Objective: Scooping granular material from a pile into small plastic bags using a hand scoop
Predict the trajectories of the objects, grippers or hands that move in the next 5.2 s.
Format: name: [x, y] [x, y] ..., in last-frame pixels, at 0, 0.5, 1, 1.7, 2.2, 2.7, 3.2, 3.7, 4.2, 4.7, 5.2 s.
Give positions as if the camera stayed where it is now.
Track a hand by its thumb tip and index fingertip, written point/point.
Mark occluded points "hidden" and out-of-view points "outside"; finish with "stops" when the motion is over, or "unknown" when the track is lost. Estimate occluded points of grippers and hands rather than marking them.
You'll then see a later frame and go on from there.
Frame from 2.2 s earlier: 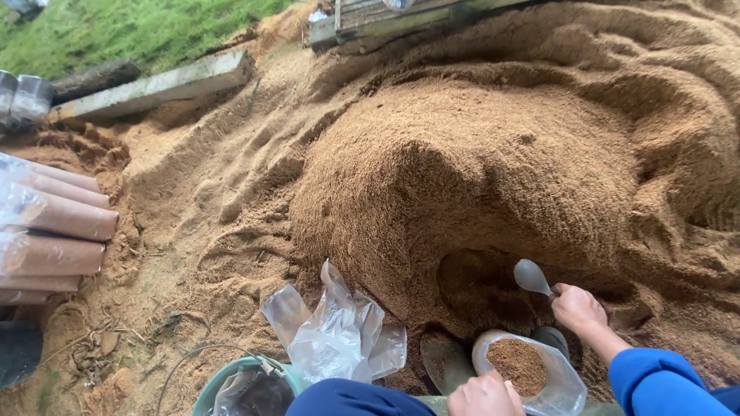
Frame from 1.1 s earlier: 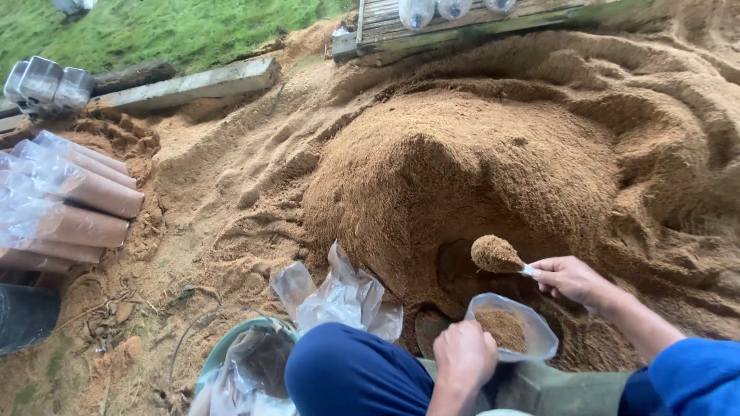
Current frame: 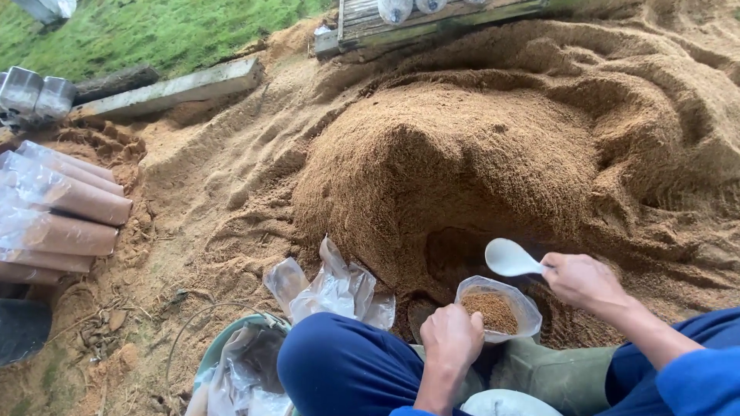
white plastic scoop: [513, 260] [501, 274] [462, 267] [506, 244] [497, 294] [502, 257] [504, 265] [480, 248] [467, 258] [500, 252] [490, 305]
clear plastic bag of sawdust: [497, 310] [495, 304] [491, 303] [490, 305] [493, 311] [492, 314] [494, 305] [493, 313] [494, 311] [483, 309] [484, 321]
left hand: [471, 317]/[459, 329] [478, 324]/[472, 332] [480, 323]/[476, 330] [466, 321]/[459, 327] [467, 325]/[458, 329] [470, 317]/[454, 331] [463, 309]/[457, 318] [476, 325]/[468, 324] [473, 316]/[467, 320] [455, 320]/[451, 328] [454, 321]/[451, 328]
right hand: [550, 268]/[545, 273] [521, 281]/[518, 279] [472, 272]/[469, 271] [538, 260]/[525, 257] [536, 305]/[533, 297] [541, 271]/[534, 272] [529, 273]/[524, 275] [495, 263]/[493, 262] [487, 267]/[481, 267] [532, 268]/[519, 265] [530, 322]/[524, 312]

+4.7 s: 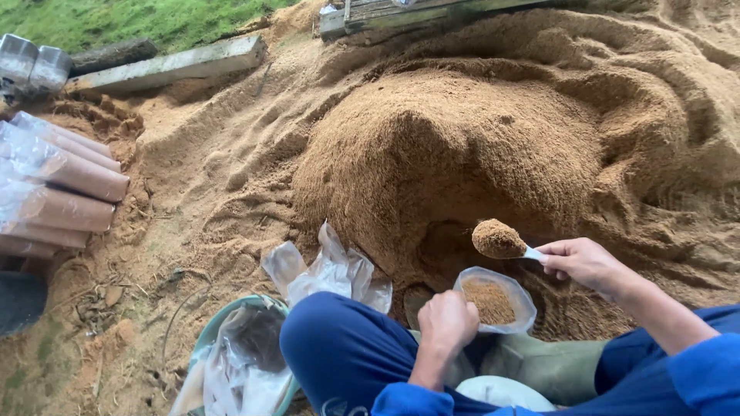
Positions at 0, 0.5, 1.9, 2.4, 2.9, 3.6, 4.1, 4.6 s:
white plastic scoop: [511, 245] [501, 297] [484, 305] [502, 302] [509, 307] [501, 323] [502, 305] [494, 306]
clear plastic bag of sawdust: [494, 302] [494, 313] [487, 308] [494, 311] [496, 308] [494, 307] [495, 308] [500, 317]
left hand: [465, 311]/[459, 319] [463, 313]/[460, 319] [474, 323]/[467, 328] [473, 321]/[468, 330] [470, 323]/[472, 336] [470, 328]/[471, 337] [477, 333]/[478, 343] [479, 331]/[464, 330]
right hand: [544, 263]/[530, 259] [542, 316]/[536, 306] [500, 311]/[501, 320] [522, 302]/[523, 311] [541, 315]/[529, 317] [531, 325]/[529, 327] [526, 310]/[526, 313] [534, 301]/[530, 309]

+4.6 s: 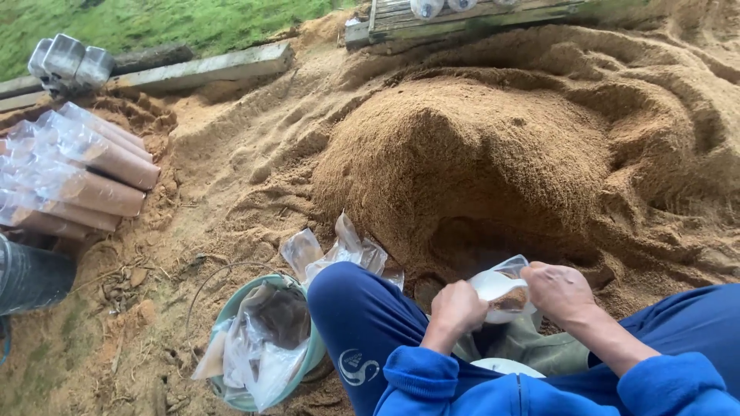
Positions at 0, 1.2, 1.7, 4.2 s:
white plastic scoop: [497, 284] [510, 284] [536, 266] [486, 189]
left hand: [482, 303]/[468, 305] [463, 280]/[455, 296] [480, 283]/[464, 298] [489, 296]/[479, 297]
right hand: [536, 279]/[532, 287] [540, 294]/[543, 300] [576, 286]/[568, 292] [508, 208]/[500, 195]

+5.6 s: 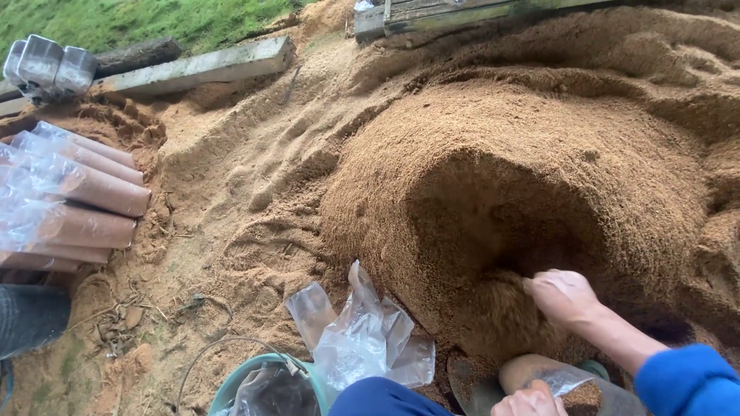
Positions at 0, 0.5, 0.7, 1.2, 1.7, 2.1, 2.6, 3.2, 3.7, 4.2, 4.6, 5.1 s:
white plastic scoop: [523, 283] [506, 196] [521, 217] [559, 270] [543, 304] [545, 293] [627, 356] [602, 406] [582, 399] [620, 352] [555, 319] [521, 297]
clear plastic bag of sawdust: hidden hidden hidden [570, 393] [575, 402] [568, 414] outside outside outside outside [564, 411] [561, 403]
right hand: [540, 289]/[534, 292] [522, 208]/[520, 210] [533, 247]/[530, 250] [584, 297]/[582, 292] [551, 308]/[550, 303] [582, 311]/[569, 307] [686, 390]/[658, 379] outside outside [689, 396]/[664, 378] [582, 330]/[576, 332] [541, 310]/[533, 303]

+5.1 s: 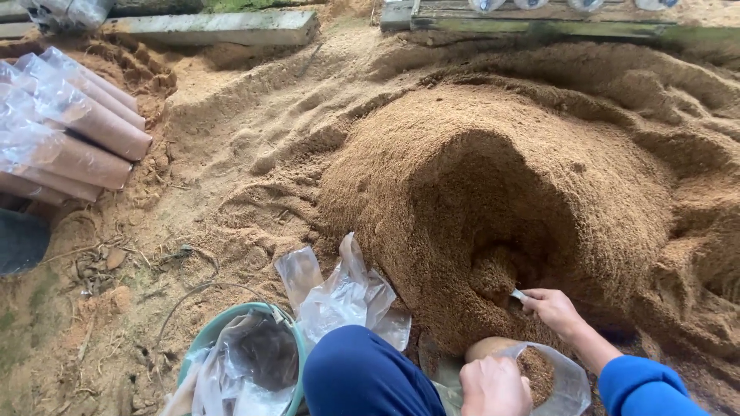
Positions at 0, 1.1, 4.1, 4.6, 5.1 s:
white plastic scoop: [509, 289] [566, 370] [517, 291] [578, 331] [569, 375]
right hand: [526, 301]/[519, 295] outside/[606, 393] [548, 312]/[538, 307] [624, 375]/[603, 360] outside/[614, 392]

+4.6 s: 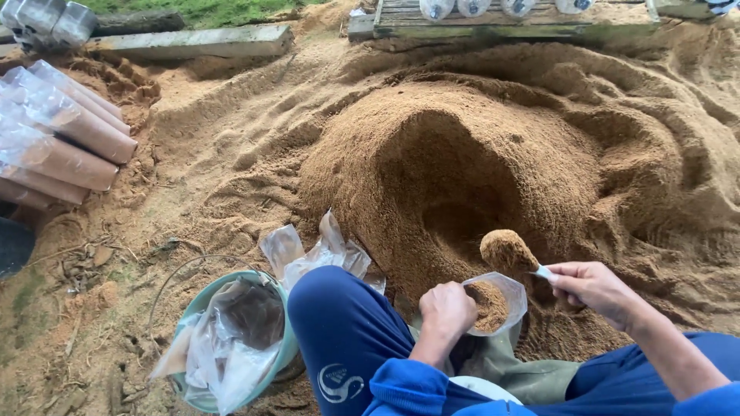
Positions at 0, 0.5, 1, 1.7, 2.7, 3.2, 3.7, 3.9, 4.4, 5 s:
white plastic scoop: [519, 257] [514, 290] [493, 308] [508, 299] [476, 254] [461, 243] [484, 233] [507, 243] [508, 291] [492, 316]
right hand: [554, 283]/[540, 277] [557, 313]/[547, 296] [515, 320]/[516, 321] [535, 311]/[537, 315] [488, 257]/[490, 263] [470, 247]/[470, 248] [507, 249]/[502, 246] [537, 261]/[528, 258] [544, 318]/[533, 302] [518, 326]/[517, 321]

